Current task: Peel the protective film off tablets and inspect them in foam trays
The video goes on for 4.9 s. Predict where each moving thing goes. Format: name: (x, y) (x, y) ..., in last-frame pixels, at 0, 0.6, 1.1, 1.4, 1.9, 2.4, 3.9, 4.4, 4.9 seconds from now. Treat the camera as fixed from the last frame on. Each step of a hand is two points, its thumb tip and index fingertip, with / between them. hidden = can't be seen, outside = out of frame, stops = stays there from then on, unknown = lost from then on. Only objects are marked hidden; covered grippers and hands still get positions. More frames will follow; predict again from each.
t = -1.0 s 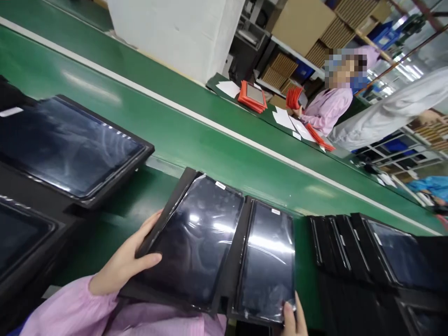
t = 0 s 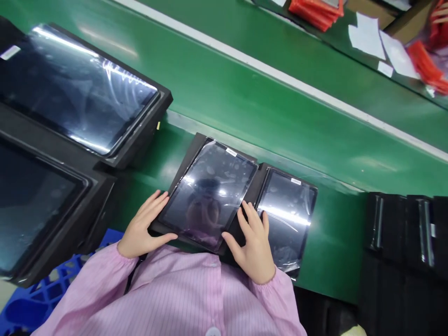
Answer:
black foam tray: (244, 207) (246, 202) (240, 216) (241, 216) (237, 226) (235, 222) hidden hidden (238, 214)
black tablet: (209, 194) (206, 195) (204, 199) (204, 201) (204, 200) (204, 200) hidden hidden (199, 192)
black tablet: (284, 222) (286, 217) (266, 238) (264, 237) (261, 242) (262, 233) hidden hidden (271, 233)
clear protective film: (209, 194) (206, 194) (205, 198) (206, 199) (217, 212) (223, 212) (217, 232) (211, 228) (209, 191)
clear protective film: (284, 222) (286, 217) (266, 238) (264, 237) (261, 242) (262, 233) hidden hidden (271, 233)
right hand: (223, 230)/(234, 206) (234, 230)/(234, 210) (242, 159)/(240, 155) (243, 168)/(240, 168) (247, 171)/(257, 171) (251, 171)/(263, 177) (264, 203)/(262, 210) (263, 208)/(262, 216) (252, 155)/(237, 143)

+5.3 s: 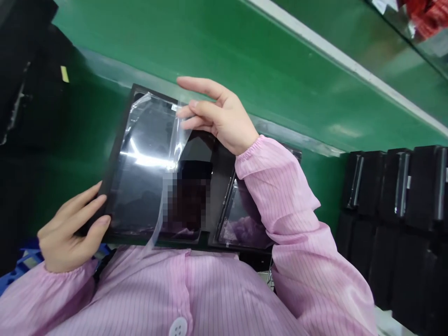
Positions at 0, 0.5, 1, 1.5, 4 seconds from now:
black tablet: (245, 213) (241, 216) (242, 213) (258, 204) (258, 204)
clear protective film: (150, 168) (135, 165) (143, 164) (156, 173) (156, 173)
clear protective film: (245, 213) (241, 216) (242, 213) (258, 202) (260, 203)
left hand: (108, 211)/(109, 196) (95, 209)/(117, 195) (94, 212)/(118, 195) (178, 233)/(189, 226) (208, 240)/(222, 235)
right hand: (189, 103)/(175, 84) (195, 99)/(186, 77) (195, 101)/(186, 80) (302, 144)/(298, 137) (299, 163)/(292, 167)

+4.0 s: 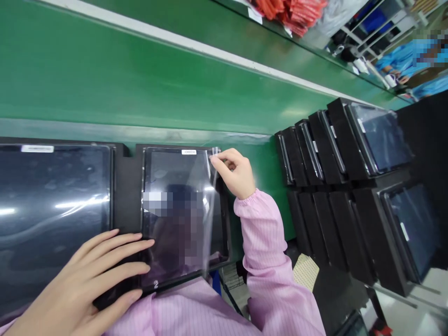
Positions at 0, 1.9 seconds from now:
black tablet: (46, 224) (90, 227)
black tablet: (183, 217) (199, 211)
clear protective film: (46, 224) (90, 227)
clear protective film: (183, 213) (197, 212)
left hand: (132, 282)/(149, 268) outside
right hand: (211, 157)/(210, 163) (214, 192)/(230, 178)

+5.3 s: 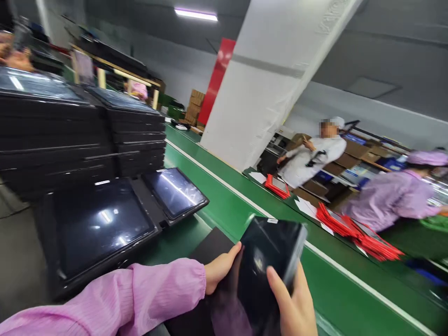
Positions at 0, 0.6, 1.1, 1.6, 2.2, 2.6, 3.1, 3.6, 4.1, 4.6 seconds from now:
black tablet: (259, 275) (240, 288) (241, 285) (244, 284) (242, 282) (241, 282) (238, 279) (243, 280) (241, 283) (245, 283)
black tablet: (277, 282) (249, 296) (248, 292) (252, 292) (250, 290) (248, 289) (245, 286) (250, 288) (250, 293) (254, 291)
clear protective film: (258, 275) (234, 281) (235, 277) (239, 278) (237, 276) (236, 276) (234, 274) (238, 274) (236, 278) (241, 277)
left hand: (240, 240)/(250, 271) (242, 254)/(243, 267) (241, 255)/(246, 266) (242, 256)/(244, 264) (239, 255)/(242, 263) (239, 255)/(242, 263) (241, 256)/(241, 262) (244, 254)/(240, 266) stops
right hand: (268, 260)/(279, 242) (268, 231)/(272, 223) (271, 229)/(271, 222) (279, 230)/(271, 223) (281, 230)/(271, 219) stops

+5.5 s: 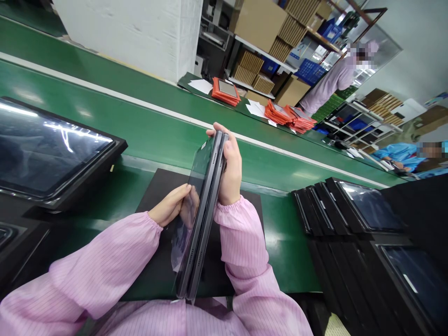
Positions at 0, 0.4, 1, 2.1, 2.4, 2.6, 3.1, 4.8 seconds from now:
black tablet: (197, 215) (197, 222) (196, 228) (188, 239) (187, 240) (182, 239) (186, 241) (213, 220)
black tablet: (208, 217) (209, 225) (209, 232) (202, 242) (200, 242) (195, 241) (199, 243) (228, 222)
clear protective film: (190, 211) (190, 218) (191, 225) (182, 235) (181, 236) (177, 235) (179, 237) (207, 217)
left hand: (194, 185)/(191, 195) (196, 189)/(192, 199) (193, 191)/(193, 196) (192, 194)/(192, 201) (192, 194)/(192, 203) (187, 194)/(188, 206) (192, 195)/(193, 206) (220, 142)/(210, 164)
right hand: (227, 138)/(213, 126) (229, 143)/(214, 131) (233, 148)/(214, 134) (234, 163)/(209, 139) (230, 161)/(206, 136) (212, 177)/(200, 136) (219, 182)/(206, 141) (232, 157)/(236, 122)

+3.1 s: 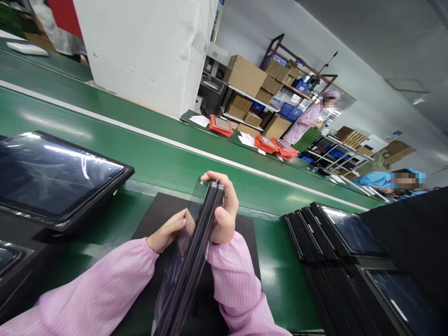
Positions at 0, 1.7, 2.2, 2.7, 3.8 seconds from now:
black tablet: (185, 259) (208, 240) (198, 232) (203, 234) (206, 247)
black tablet: (196, 261) (221, 242) (209, 234) (216, 235) (220, 249)
clear protective film: (179, 256) (203, 238) (193, 230) (198, 233) (201, 246)
left hand: (190, 218)/(189, 229) (215, 173)/(206, 190) (207, 171)/(202, 187) (210, 173)/(200, 188) (210, 173)/(205, 194)
right hand: (215, 207)/(206, 176) (224, 188)/(227, 161) (217, 192)/(221, 157) (209, 237)/(229, 161) (214, 248)/(239, 169)

